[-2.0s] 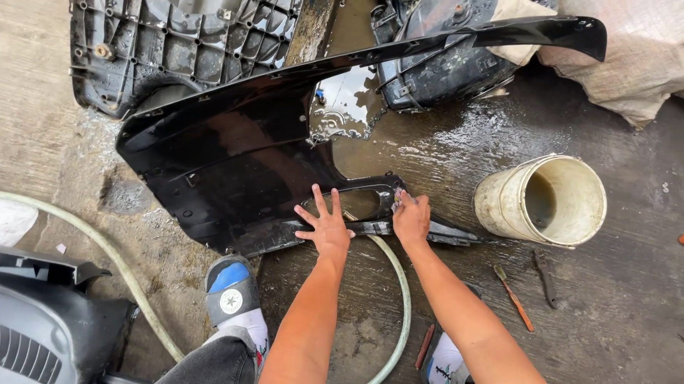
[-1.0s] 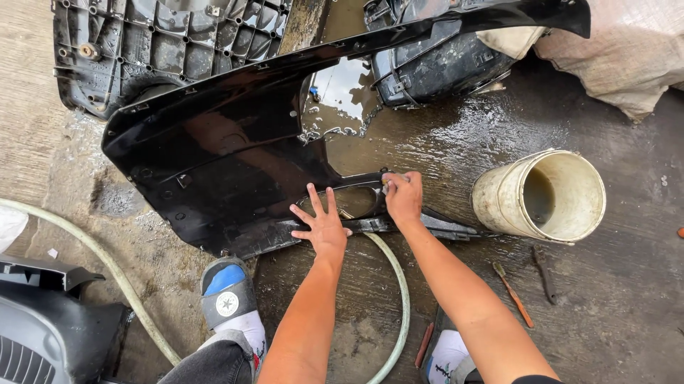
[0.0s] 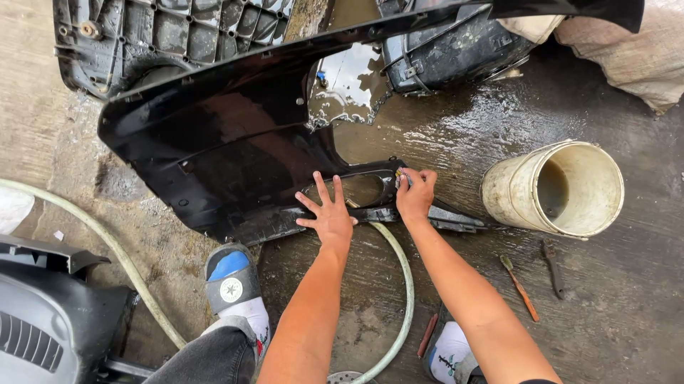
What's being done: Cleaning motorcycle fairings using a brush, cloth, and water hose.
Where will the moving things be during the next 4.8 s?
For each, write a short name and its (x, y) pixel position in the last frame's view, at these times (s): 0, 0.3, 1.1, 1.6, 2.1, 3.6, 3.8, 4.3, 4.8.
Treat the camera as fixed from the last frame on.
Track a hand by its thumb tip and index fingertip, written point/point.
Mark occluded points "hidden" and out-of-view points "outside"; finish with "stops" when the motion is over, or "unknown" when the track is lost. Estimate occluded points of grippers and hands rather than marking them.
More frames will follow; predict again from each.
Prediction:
small pinkish cloth: (402, 178) (405, 187) (398, 203) (367, 214) (373, 218) hidden (533, 180) (403, 199) (381, 209)
right hand: (402, 178)/(403, 172) (408, 186)/(405, 181) (397, 201)/(392, 197) (370, 215)/(366, 216) (374, 220)/(373, 222) (510, 184)/(514, 174) (534, 186)/(531, 179) (405, 201)/(399, 201) (380, 212)/(381, 210)

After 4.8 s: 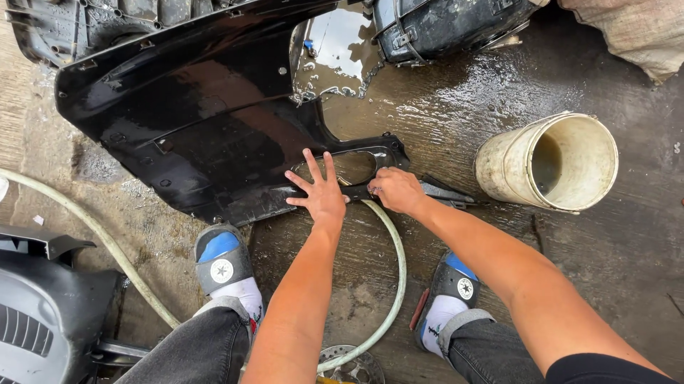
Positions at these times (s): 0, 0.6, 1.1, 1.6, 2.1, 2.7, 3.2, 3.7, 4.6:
small pinkish cloth: (375, 190) (375, 192) (373, 191) (376, 193) (389, 189) (370, 188) (382, 193) (570, 140) (512, 157)
right hand: (375, 193)/(376, 191) (375, 195)/(376, 195) (374, 192)/(375, 195) (377, 194)/(378, 198) (389, 194)/(386, 191) (372, 191)/(374, 194) (385, 194)/(385, 197) (562, 128)/(555, 120) (507, 158)/(495, 153)

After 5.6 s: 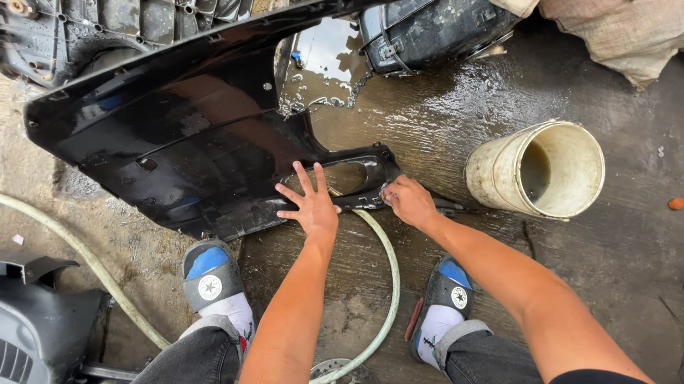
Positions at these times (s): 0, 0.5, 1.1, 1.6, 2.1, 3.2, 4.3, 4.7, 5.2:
small pinkish cloth: (386, 193) (410, 196) (425, 193) (408, 195) (434, 192) (408, 183) (454, 206) (450, 204) (445, 206)
right hand: (388, 197)/(388, 195) (412, 194)/(409, 193) (425, 198)/(426, 197) (411, 196)/(411, 193) (439, 199)/(432, 191) (410, 182)/(409, 177) (459, 209)/(458, 203) (469, 195)/(473, 197) (450, 202)/(451, 200)

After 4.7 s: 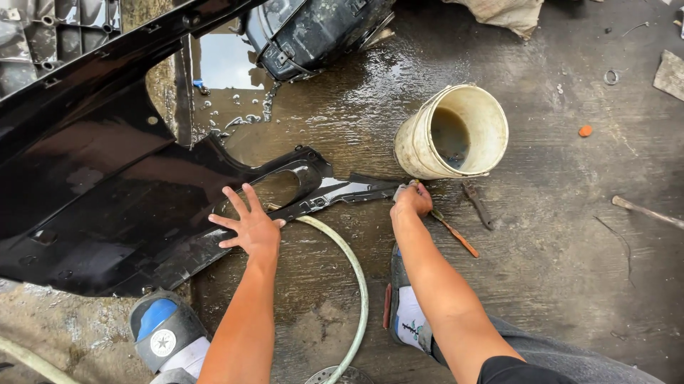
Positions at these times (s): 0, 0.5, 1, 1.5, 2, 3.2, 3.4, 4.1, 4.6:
small pinkish cloth: (403, 192) (397, 195) (393, 187) (414, 193) (424, 209) (437, 131) stops
orange-handled brush: (454, 233) (454, 233) (454, 233) (454, 233) (454, 233) (453, 223) (452, 226) (483, 118) (401, 195)
right hand: (413, 179)/(417, 180) (396, 190)/(396, 188) (393, 187)/(391, 183) (420, 186)/(423, 184) (424, 207)/(423, 204) (457, 238)/(465, 233) (459, 237)/(466, 238) (499, 128)/(496, 127) (415, 205)/(406, 199)

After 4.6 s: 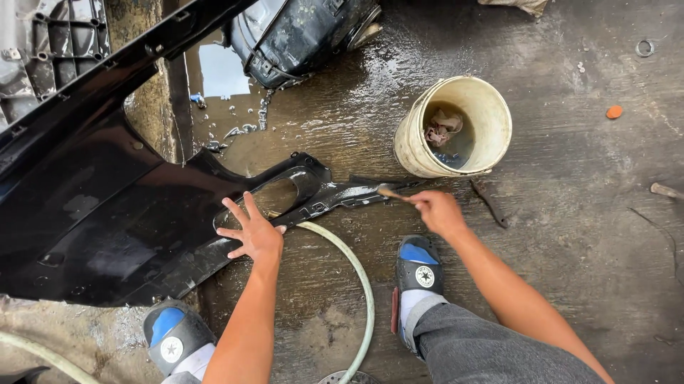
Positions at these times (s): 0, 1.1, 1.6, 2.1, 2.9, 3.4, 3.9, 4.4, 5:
orange-handled brush: (404, 198) (394, 203) (426, 194) (449, 213) (440, 135) (399, 204) (423, 197) (442, 191) (407, 196)
right hand: (420, 208)/(411, 201) (408, 211)/(404, 207) (440, 206)/(434, 200) (474, 224)/(461, 215) (446, 141)/(442, 139) (414, 216)/(409, 210) (439, 206)/(433, 201) (461, 199)/(456, 196) (419, 208)/(417, 204)

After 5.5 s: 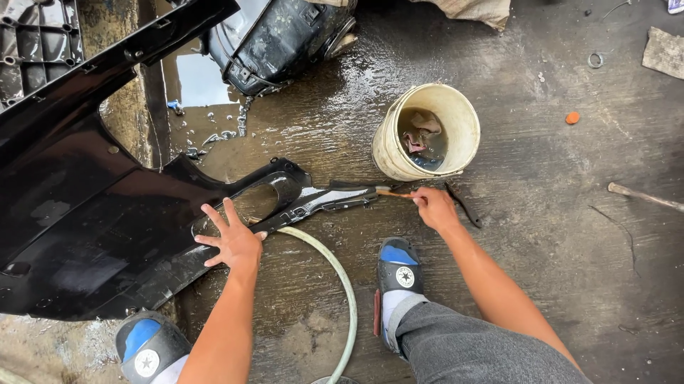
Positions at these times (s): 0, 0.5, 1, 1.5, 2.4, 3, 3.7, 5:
orange-handled brush: (402, 195) (413, 194) (347, 193) (361, 189) (402, 196) (435, 143) (320, 212) (291, 223)
right hand: (416, 201)/(412, 197) (431, 199)/(425, 198) (364, 201)/(357, 198) (381, 199)/(374, 197) (417, 206)/(412, 203) (456, 145)/(447, 148) (338, 214)/(332, 212) (308, 223)/(306, 222)

